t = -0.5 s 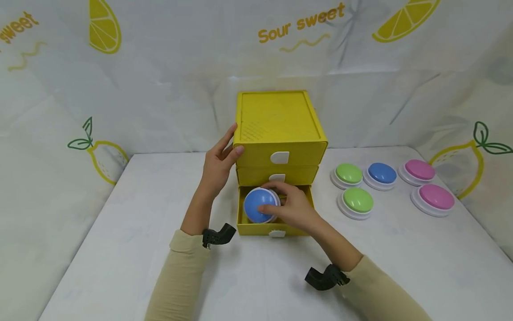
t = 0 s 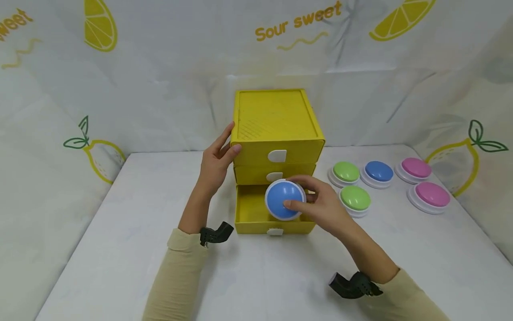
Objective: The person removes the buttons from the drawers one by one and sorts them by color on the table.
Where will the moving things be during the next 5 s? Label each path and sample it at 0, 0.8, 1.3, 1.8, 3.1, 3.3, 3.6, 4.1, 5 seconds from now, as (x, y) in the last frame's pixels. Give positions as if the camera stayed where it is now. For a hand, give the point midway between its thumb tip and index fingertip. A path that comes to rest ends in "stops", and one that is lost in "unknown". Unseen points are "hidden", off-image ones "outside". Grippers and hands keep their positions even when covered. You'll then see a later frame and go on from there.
blue button with white base: (285, 200) (354, 187) (387, 185) (396, 196) (393, 200) stops
right hand: (292, 193) (367, 178) (401, 177) (410, 190) (412, 195) (412, 196) (408, 195) (382, 183) (302, 228)

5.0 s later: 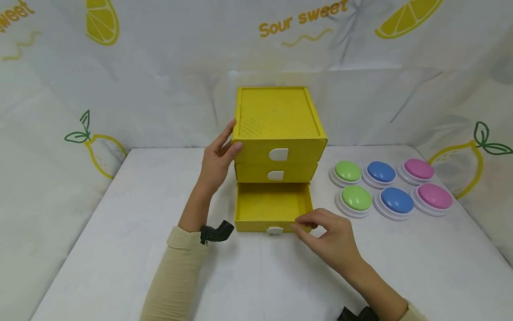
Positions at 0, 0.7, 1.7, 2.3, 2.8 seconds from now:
yellow drawer with white handle: (275, 218) (276, 219) (274, 197) (273, 190) (273, 190)
right hand: (302, 228) (284, 232) (284, 205) (283, 194) (286, 196)

